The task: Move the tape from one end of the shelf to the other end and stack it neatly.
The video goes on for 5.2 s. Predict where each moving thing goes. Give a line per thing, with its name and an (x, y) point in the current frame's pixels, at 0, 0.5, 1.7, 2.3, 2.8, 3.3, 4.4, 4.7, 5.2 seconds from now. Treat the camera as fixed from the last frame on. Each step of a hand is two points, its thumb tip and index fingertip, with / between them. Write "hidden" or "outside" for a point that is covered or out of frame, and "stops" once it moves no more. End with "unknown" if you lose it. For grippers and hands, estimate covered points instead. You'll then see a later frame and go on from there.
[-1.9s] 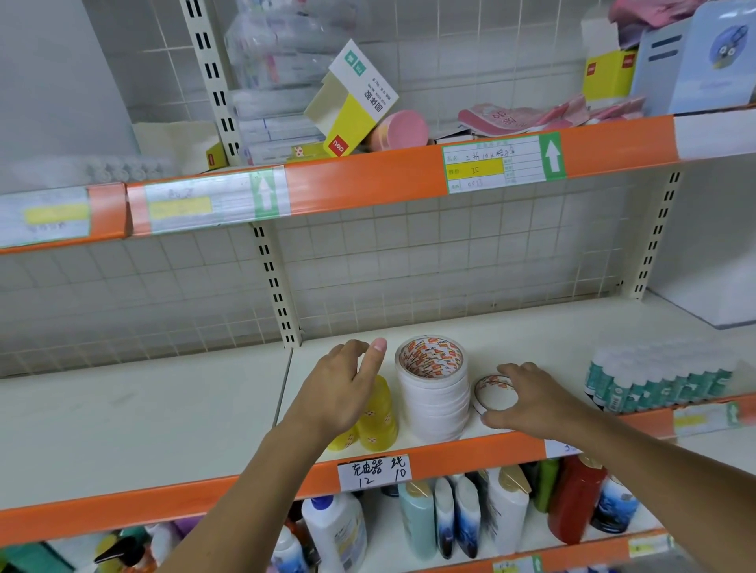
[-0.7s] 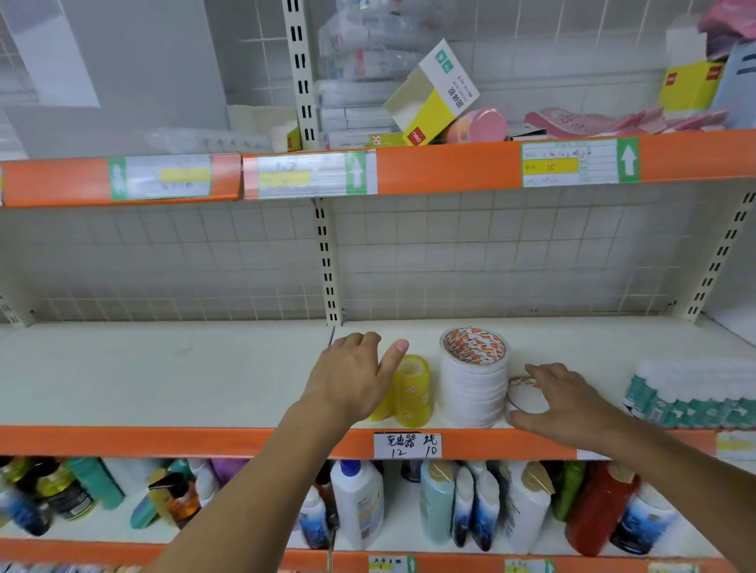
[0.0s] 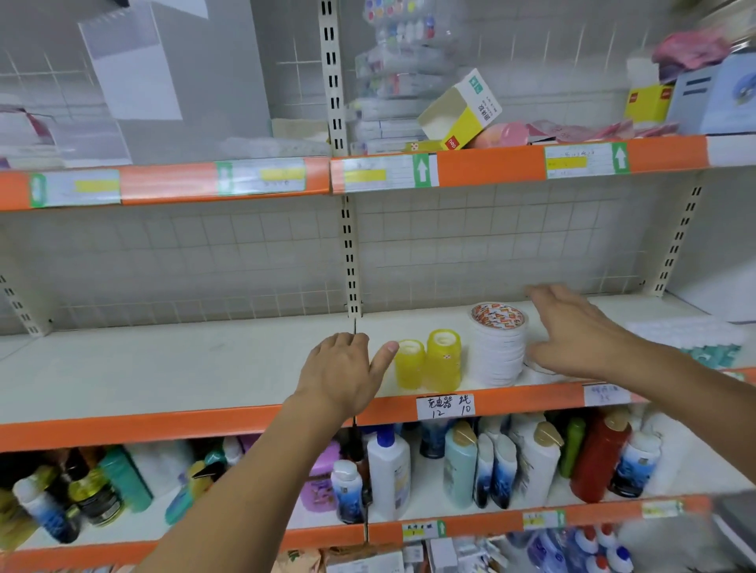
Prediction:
left hand: (389, 345)/(362, 344) (241, 367)/(220, 361) outside outside outside outside outside outside outside
right hand: (531, 349)/(525, 287) (289, 389)/(312, 330) outside outside outside outside outside outside outside

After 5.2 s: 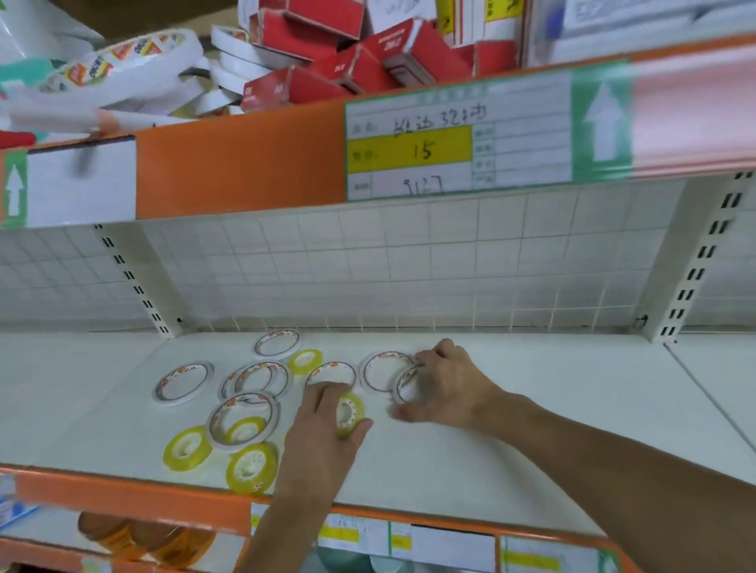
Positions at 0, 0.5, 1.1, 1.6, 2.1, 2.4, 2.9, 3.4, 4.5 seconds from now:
small yellow tape roll: (346, 412) (370, 413) (501, 412) outside outside outside hidden hidden hidden
thin white tape roll: (416, 385) (454, 386) (595, 426) outside outside outside hidden hidden hidden
left hand: (369, 419)/(348, 385) (395, 418)/(370, 375) (517, 429)/(506, 372) outside/(751, 395) outside outside unknown
right hand: (388, 412)/(409, 364) (425, 415)/(461, 368) (568, 456)/(605, 406) outside outside outside unknown

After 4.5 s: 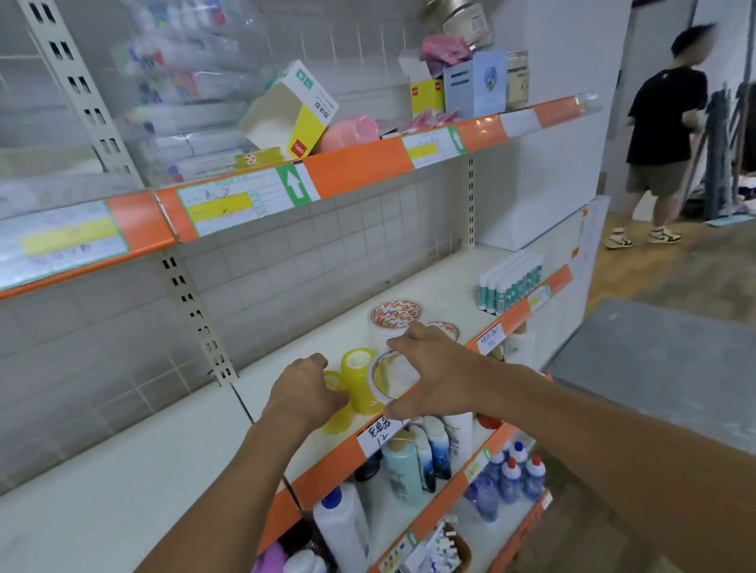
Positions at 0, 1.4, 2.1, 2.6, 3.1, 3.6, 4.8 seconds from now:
thin white tape roll: (395, 377) (415, 374) (414, 370) (411, 373) (411, 374) (454, 365) (447, 324)
left hand: (346, 389)/(324, 365) (344, 395)/(329, 362) (346, 392)/(326, 357) (346, 397)/(330, 355) (362, 383)/(333, 346) (388, 365)/(349, 339) (409, 353)/(355, 333)
right hand: (383, 408)/(386, 335) (399, 411)/(408, 338) (399, 404)/(409, 333) (395, 408)/(405, 337) (395, 409)/(404, 334) (449, 397)/(434, 331) (450, 342)/(431, 311)

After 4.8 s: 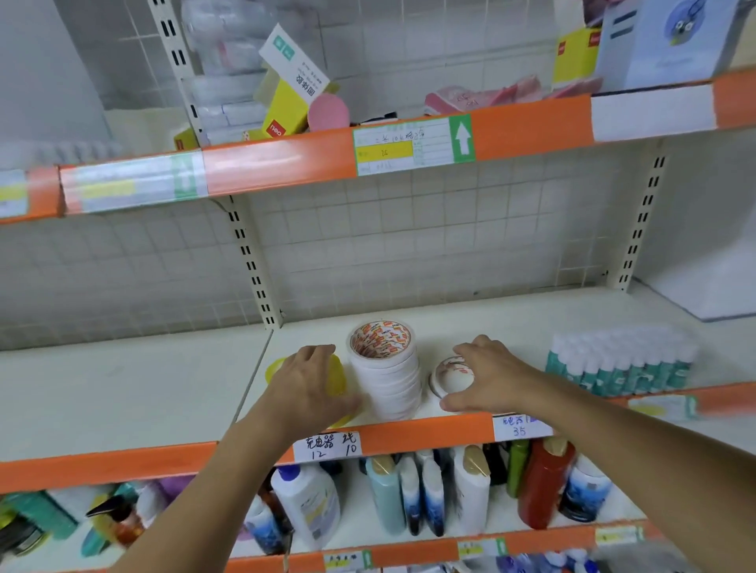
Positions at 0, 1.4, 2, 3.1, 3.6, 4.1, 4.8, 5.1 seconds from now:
left hand: (364, 389)/(333, 339) (372, 391)/(335, 339) (370, 394)/(330, 338) (85, 438)/(41, 410) outside outside outside outside
right hand: (439, 401)/(454, 352) (440, 407)/(438, 355) (440, 390)/(439, 330) (88, 448)/(118, 394) outside outside outside outside

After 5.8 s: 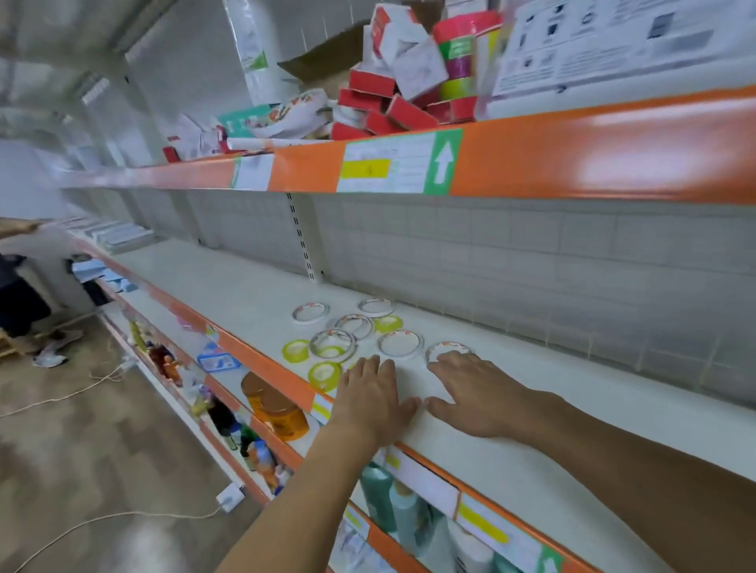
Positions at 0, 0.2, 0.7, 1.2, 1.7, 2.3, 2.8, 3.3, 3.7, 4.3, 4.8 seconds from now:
thin white tape roll: (399, 343) (399, 343) (399, 343) (399, 343) (404, 346) (406, 348) (399, 348) (423, 368) (519, 402) outside hidden
thin white tape roll: (448, 353) (448, 353) (448, 353) (448, 353) (448, 367) (447, 367) (448, 368) (481, 394) (612, 460) outside hidden
left hand: (418, 391)/(388, 352) (397, 370)/(371, 336) (407, 356)/(391, 325) (413, 354)/(400, 317) (415, 357)/(400, 319) (417, 359)/(407, 323) (414, 362)/(397, 316) (434, 399)/(428, 351) (533, 447)/(532, 362) outside unknown
right hand: (423, 399)/(431, 372) (401, 376)/(418, 359) (410, 359)/(441, 335) (407, 366)/(449, 338) (412, 361)/(454, 344) (409, 359)/(454, 343) (409, 364)/(452, 341) (438, 397)/(486, 374) (546, 461)/(622, 436) outside unknown

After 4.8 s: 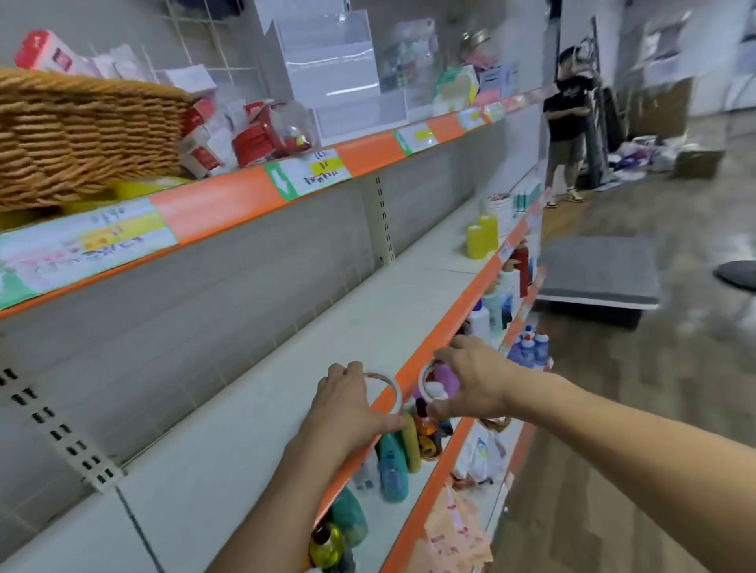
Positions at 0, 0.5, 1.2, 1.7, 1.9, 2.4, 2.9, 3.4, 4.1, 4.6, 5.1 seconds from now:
thin white tape roll: (378, 396) (467, 305) (546, 248) (567, 210) (556, 205) (523, 198) (505, 208) (502, 213) (504, 215) (506, 211) hidden
thin white tape roll: (439, 382) (512, 310) (579, 239) (599, 209) (582, 206) (543, 177) (516, 183) (512, 182) (508, 188) (508, 194) (510, 200)
left hand: (409, 415)/(364, 363) (488, 321)/(458, 286) (573, 256)/(537, 239) (588, 214)/(557, 203) (574, 207)/(544, 199) (541, 197)/(514, 195) (521, 208)/(495, 206) (518, 215)/(493, 213) (521, 216)/(491, 214) (525, 210)/(490, 208) (527, 207)/(498, 200)
right hand: (422, 411)/(434, 367) (496, 324)/(512, 308) (576, 247)/(575, 239) (595, 214)/(591, 207) (578, 212)/(573, 203) (543, 182)/(533, 167) (521, 188)/(499, 179) (518, 187)/(494, 179) (516, 192)/(494, 188) (518, 198)/(495, 195) (524, 206)/(503, 206)

